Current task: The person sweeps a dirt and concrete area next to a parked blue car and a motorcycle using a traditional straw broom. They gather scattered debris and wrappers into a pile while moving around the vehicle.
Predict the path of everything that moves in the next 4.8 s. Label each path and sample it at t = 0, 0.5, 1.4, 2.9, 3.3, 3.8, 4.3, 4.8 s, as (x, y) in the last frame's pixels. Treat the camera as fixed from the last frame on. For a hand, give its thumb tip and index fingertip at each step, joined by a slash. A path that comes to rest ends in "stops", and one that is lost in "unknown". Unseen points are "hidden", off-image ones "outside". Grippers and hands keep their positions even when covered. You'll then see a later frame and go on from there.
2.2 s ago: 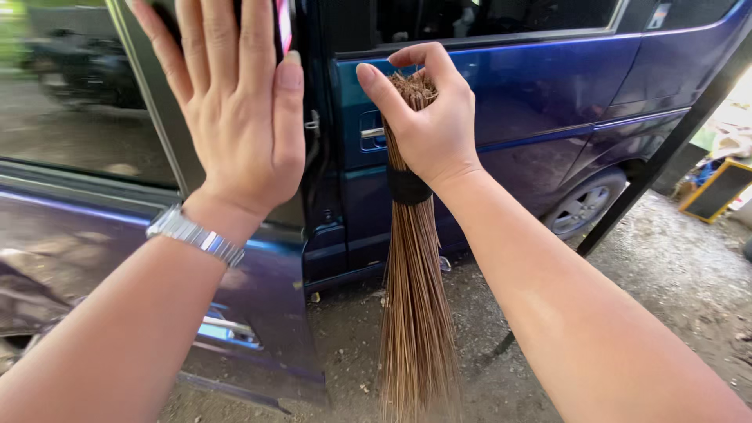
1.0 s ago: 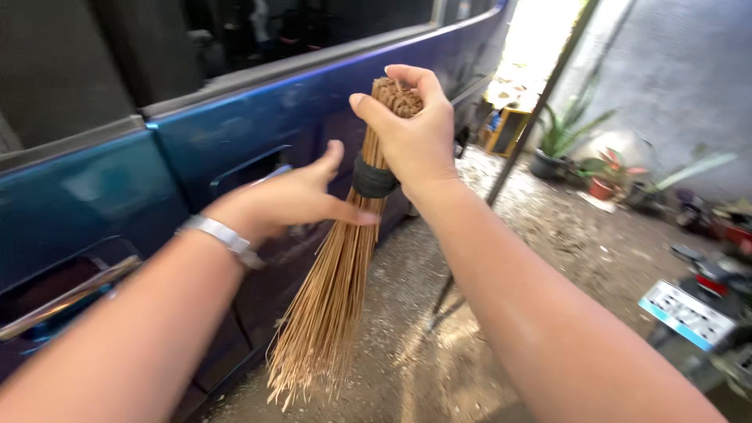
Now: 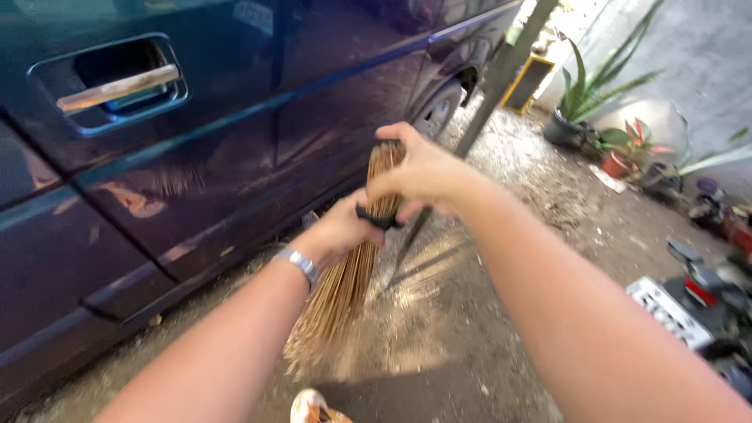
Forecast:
straw broom with black binding: (350, 258) (340, 206) (329, 206) (177, 295) (144, 339) (66, 344) (138, 326) (26, 393)
left hand: (386, 247)/(396, 198) (340, 189)/(365, 179) (337, 206)/(346, 204) (169, 245)/(183, 233) (127, 322)/(138, 297) (95, 261)/(108, 289) (132, 313)/(150, 287) (38, 344)/(63, 333)
right hand: (369, 200)/(382, 138) (355, 187)/(368, 170) (346, 220)/(346, 201) (197, 251)/(187, 231) (140, 328)/(124, 310) (120, 267)/(106, 252) (164, 317)/(142, 307) (86, 354)/(66, 327)

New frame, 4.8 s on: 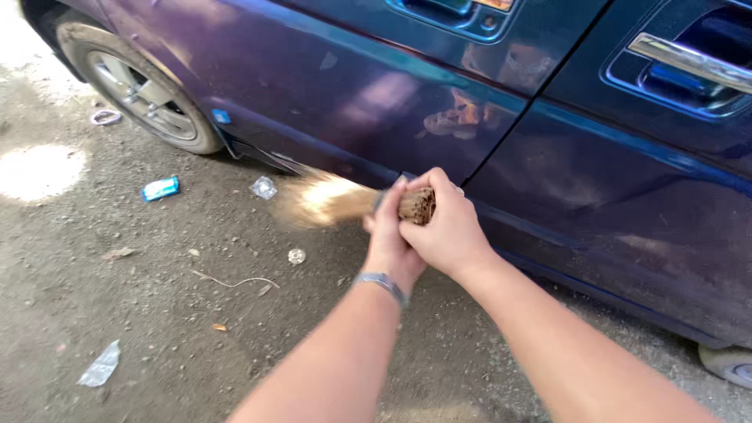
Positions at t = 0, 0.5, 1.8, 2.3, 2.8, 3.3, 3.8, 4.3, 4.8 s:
straw broom with black binding: (358, 202) (267, 304) (209, 262) (102, 189) (294, 200) (138, 109) (261, 272) outside outside
left hand: (394, 183)/(398, 188) (308, 292)/(300, 287) (214, 245)/(255, 259) (229, 198)/(172, 219) (295, 198)/(325, 209) (230, 142)/(180, 157) (301, 328)/(309, 316) outside outside
right hand: (405, 222)/(418, 193) (295, 339)/(314, 307) (181, 281)/(205, 255) (202, 221)/(226, 198) (272, 204)/(294, 188) (213, 153)/(233, 138) (202, 333)/(258, 333) outside outside

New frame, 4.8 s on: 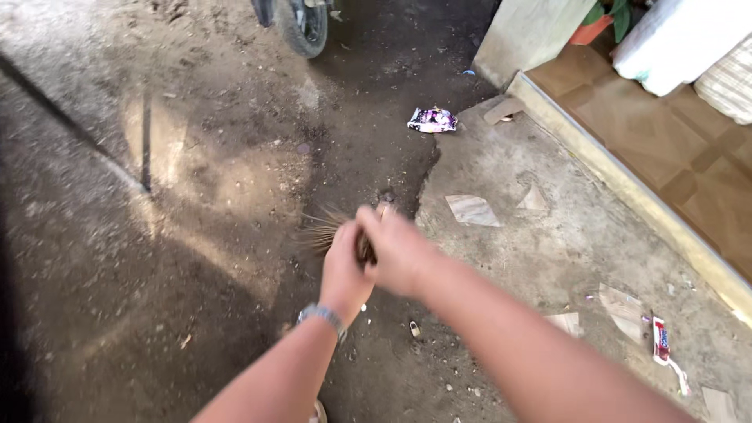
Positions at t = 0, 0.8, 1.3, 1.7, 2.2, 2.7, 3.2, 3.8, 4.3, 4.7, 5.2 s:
straw broom with black binding: (347, 237) (394, 200) (495, 231) (415, 112) (470, 59) outside outside outside outside outside (468, 88)
left hand: (378, 251)/(369, 223) (431, 226)/(421, 194) (526, 229)/(518, 208) (452, 138)/(447, 114) (484, 55)/(484, 45) outside outside outside outside outside (487, 84)/(498, 78)
right hand: (368, 264)/(365, 224) (429, 231)/(415, 196) (529, 215)/(507, 198) (448, 140)/(443, 110) (460, 35)/(467, 27) outside outside outside outside outside (490, 142)/(486, 129)

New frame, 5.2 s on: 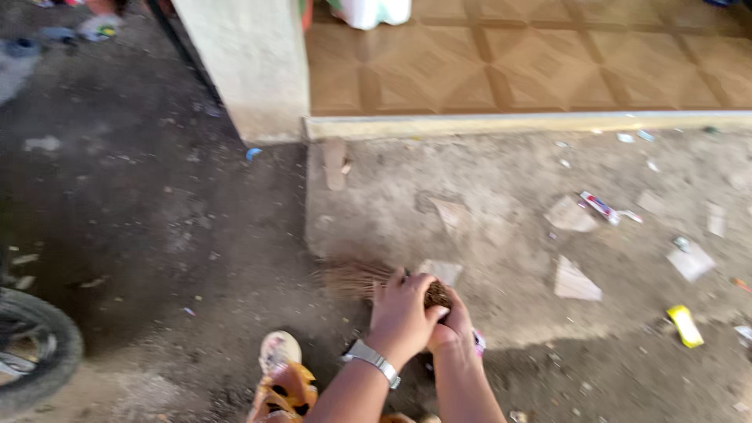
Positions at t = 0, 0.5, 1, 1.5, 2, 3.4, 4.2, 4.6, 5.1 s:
straw broom with black binding: (382, 282) (553, 386) outside outside outside outside (693, 273) (748, 196) outside
pink and purple snack wrapper: (477, 342) (477, 342) (477, 342) outside outside outside outside stops
red and white candy wrapper: (599, 208) (599, 208) (599, 208) (599, 208) (599, 208) (599, 208) (599, 208) (624, 212) (719, 280)
left hand: (445, 309)/(432, 276) (594, 415)/(569, 386) outside outside outside outside outside/(737, 305) outside outside
right hand: (447, 286)/(428, 280) (565, 384)/(534, 388) outside outside (654, 422)/outside outside (735, 306)/(707, 306) (705, 213)/(678, 219) outside

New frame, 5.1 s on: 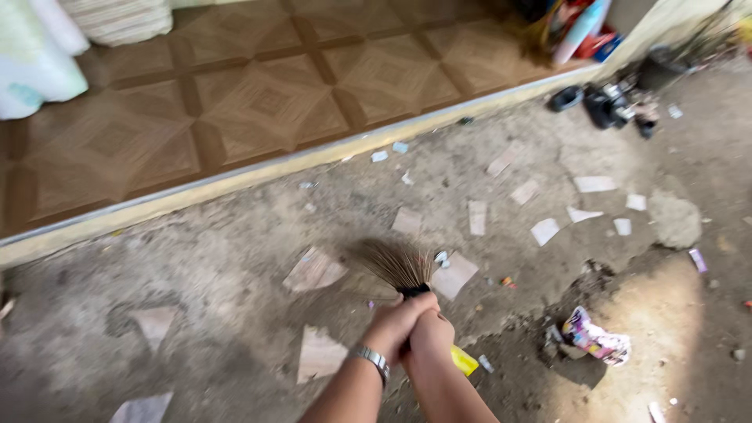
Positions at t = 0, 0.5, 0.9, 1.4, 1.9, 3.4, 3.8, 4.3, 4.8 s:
straw broom with black binding: (405, 276) (288, 302) (406, 378) (359, 332) (639, 359) (280, 141) (457, 108) (577, 77) (557, 79)
red and white candy wrapper: (455, 310) (553, 365) stops
small light blue sachet: (378, 155) (378, 155) (378, 155) (378, 155) (378, 155) (378, 155) (478, 166) (641, 185) (682, 261)
small light blue sachet: (401, 147) (401, 147) (401, 147) (401, 147) (401, 147) (401, 147) (411, 146) (528, 122) (528, 122)
left hand: (434, 298)/(433, 305) (310, 339)/(300, 326) outside/(437, 403) (413, 380)/(363, 343) (690, 396)/(631, 371) (339, 118)/(320, 153) (508, 105)/(476, 134) (570, 68)/(556, 86) (588, 73)/(584, 93)
right hand: (429, 302)/(414, 302) (301, 326)/(292, 327) outside (389, 366)/(378, 362) (652, 386)/(635, 380) (329, 134)/(326, 152) (497, 116)/(488, 126) (558, 95)/(555, 97) (580, 91)/(570, 98)

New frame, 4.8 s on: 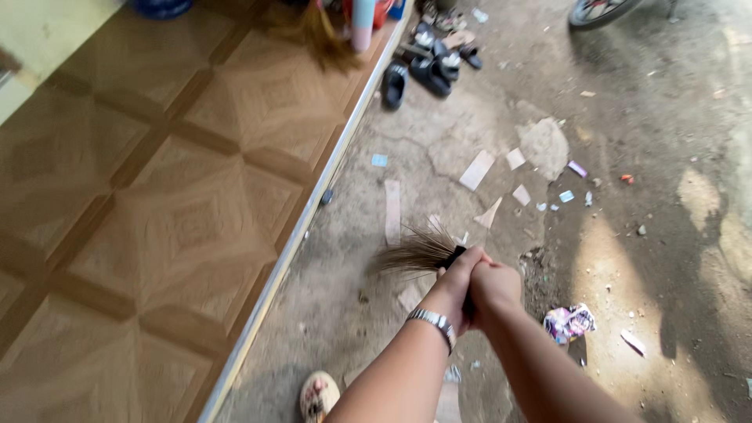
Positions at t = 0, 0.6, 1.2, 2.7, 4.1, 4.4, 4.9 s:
straw broom with black binding: (437, 253) (376, 248) (378, 204) (555, 92) (555, 129) (568, 61) outside
small green toy car: (327, 196) (327, 196) (327, 196) (327, 196) (553, 179) (585, 91) outside
left hand: (480, 256)/(486, 272) (442, 275)/(392, 271) (427, 224)/(387, 219) (524, 142)/(509, 124) (533, 158)/(526, 146) (541, 113)/(530, 99) (462, 55)/(438, 44)
right hand: (475, 260)/(466, 263) (417, 277)/(410, 277) (407, 232)/(397, 230) (577, 188)/(589, 192) (554, 176)/(566, 182) (586, 87)/(595, 86) outside

